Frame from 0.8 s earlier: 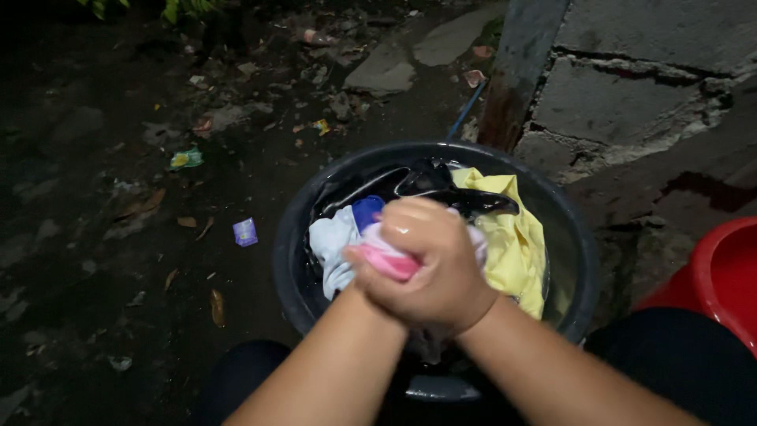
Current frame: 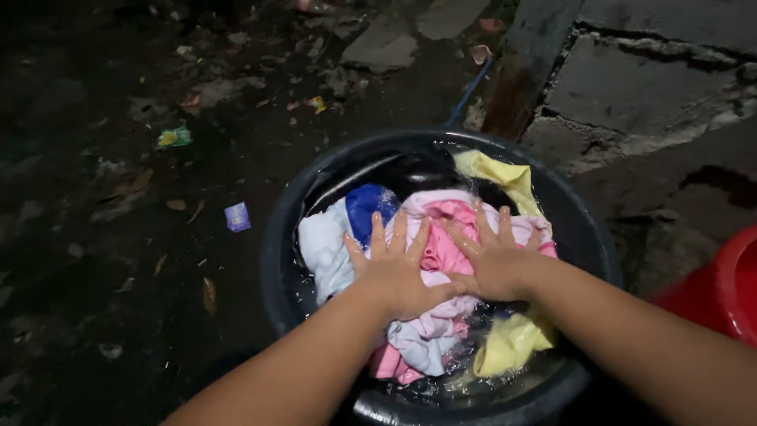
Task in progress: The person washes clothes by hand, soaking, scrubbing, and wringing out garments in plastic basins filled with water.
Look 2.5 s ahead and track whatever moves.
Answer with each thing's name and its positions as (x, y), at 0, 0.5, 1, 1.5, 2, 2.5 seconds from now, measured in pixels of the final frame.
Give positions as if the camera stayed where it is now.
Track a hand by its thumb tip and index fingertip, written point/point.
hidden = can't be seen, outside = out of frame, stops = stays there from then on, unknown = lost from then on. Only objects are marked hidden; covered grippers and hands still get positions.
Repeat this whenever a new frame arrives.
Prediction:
pink and lilac garment: (440, 266) (440, 291) (426, 210) (415, 245) (417, 245) (383, 225)
yellow garment: (515, 325) (515, 325) (515, 325) (515, 325) (520, 307) (499, 281)
left hand: (463, 293)/(424, 220) (445, 259)/(426, 223) (350, 162)/(409, 168) (403, 201)/(373, 192) (449, 313)/(432, 243) (341, 175)/(351, 168)
right hand: (444, 285)/(444, 224) (461, 229)/(457, 228) (500, 90)/(472, 105) (473, 195)/(492, 168) (478, 212)/(478, 237) (492, 214)/(513, 161)

